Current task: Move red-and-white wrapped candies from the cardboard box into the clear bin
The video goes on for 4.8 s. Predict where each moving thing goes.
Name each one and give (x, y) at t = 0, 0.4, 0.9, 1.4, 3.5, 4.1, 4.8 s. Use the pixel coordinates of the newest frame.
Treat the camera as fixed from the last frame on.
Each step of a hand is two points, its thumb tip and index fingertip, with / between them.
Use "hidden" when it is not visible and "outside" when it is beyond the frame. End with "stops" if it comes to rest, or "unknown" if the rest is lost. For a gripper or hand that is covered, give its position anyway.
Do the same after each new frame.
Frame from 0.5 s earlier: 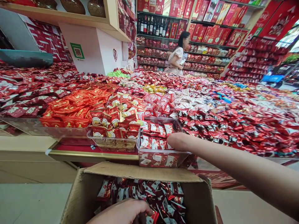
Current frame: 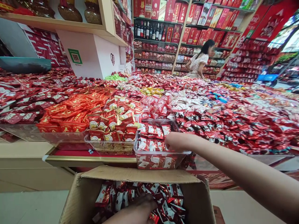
red-and-white wrapped candy: hidden hidden hidden (152, 199) hidden (156, 170) (162, 170)
right hand: (173, 145)/(171, 149) (172, 151)/(167, 154) (168, 144)/(166, 147) (167, 164)/(167, 173) (161, 134)/(160, 136) (161, 164)/(161, 164) (170, 170)/(169, 173)

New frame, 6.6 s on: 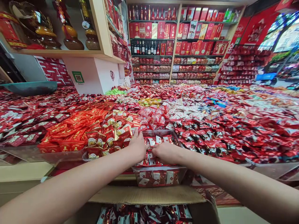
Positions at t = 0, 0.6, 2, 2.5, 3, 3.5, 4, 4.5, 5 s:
red-and-white wrapped candy: hidden hidden hidden outside (155, 205) (160, 223) (167, 151) (164, 158) (162, 158)
red-and-white wrapped candy: hidden hidden hidden outside outside outside (118, 189) (118, 193) (119, 193)
left hand: (147, 156)/(149, 146) (146, 154)/(148, 146) outside outside/(145, 211) (147, 221)/(150, 206) outside (124, 182)/(125, 182) stops
right hand: (158, 158)/(156, 157) (158, 162)/(155, 162) outside outside (165, 206)/(169, 215) outside/(163, 220) (171, 153)/(169, 150) (168, 157)/(167, 159) (167, 157)/(167, 157)

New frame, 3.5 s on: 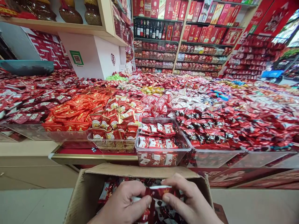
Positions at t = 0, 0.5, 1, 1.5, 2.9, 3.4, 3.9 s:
red-and-white wrapped candy: (159, 191) (167, 136) (164, 142) (162, 143) hidden hidden hidden
red-and-white wrapped candy: (143, 208) (122, 165) (122, 168) (123, 168) (139, 139) (153, 128) (163, 129)
left hand: (151, 196)/(146, 212) (127, 158)/(128, 160) (127, 160)/(129, 160) (128, 161)/(129, 160) (135, 140)/(136, 134) (157, 130)/(152, 123) (165, 128)/(157, 116)
right hand: (165, 196)/(162, 189) (172, 137)/(169, 135) (168, 141)/(166, 143) (167, 142)/(166, 142) (140, 139)/(148, 144) (161, 129)/(162, 130) (186, 145)/(179, 140)

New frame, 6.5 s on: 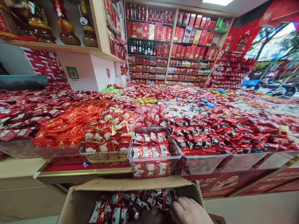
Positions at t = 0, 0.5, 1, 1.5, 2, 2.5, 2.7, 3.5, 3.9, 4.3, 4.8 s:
red-and-white wrapped candy: hidden hidden (151, 216) (164, 196) (164, 190) (158, 177) (156, 176) (156, 177) (156, 175) (151, 181) (153, 181)
left hand: outside/(174, 221) (164, 223)/(168, 221) (150, 219)/(154, 208) (158, 205)/(162, 199) (167, 203)/(164, 192) (157, 180)/(152, 186) (157, 180)/(156, 181) (155, 178)/(155, 180) (155, 178)/(152, 173) (150, 171)/(152, 171) (155, 182)/(156, 172)

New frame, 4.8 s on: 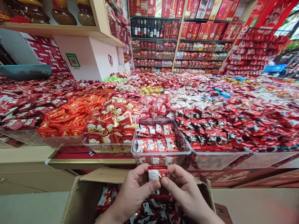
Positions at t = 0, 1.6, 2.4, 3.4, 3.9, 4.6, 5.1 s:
red-and-white wrapped candy: (157, 174) hidden (34, 155) stops
red-and-white wrapped candy: hidden hidden hidden hidden (140, 151) (148, 154) (160, 133)

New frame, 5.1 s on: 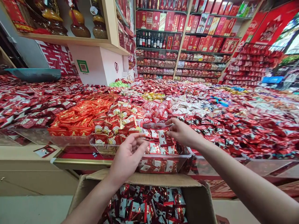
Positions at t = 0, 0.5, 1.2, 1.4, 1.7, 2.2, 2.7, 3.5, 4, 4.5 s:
red-and-white wrapped candy: hidden hidden (156, 182) (154, 171) (154, 167) (158, 167) (158, 166) hidden hidden hidden
left hand: (149, 144)/(146, 137) outside/(150, 205) (151, 200)/(159, 175) (159, 179)/(157, 156) (159, 170)/(155, 159) (157, 166)/(157, 159) (156, 163)/(155, 160) outside/(145, 223) (147, 223)/(146, 221) unknown
right hand: (167, 134)/(164, 127) (170, 141)/(166, 142) (160, 190)/(159, 184) (161, 170)/(161, 170) (162, 164)/(163, 167) (160, 169)/(161, 161) (161, 171)/(164, 159) (168, 133)/(165, 133) (165, 140)/(162, 138) unknown

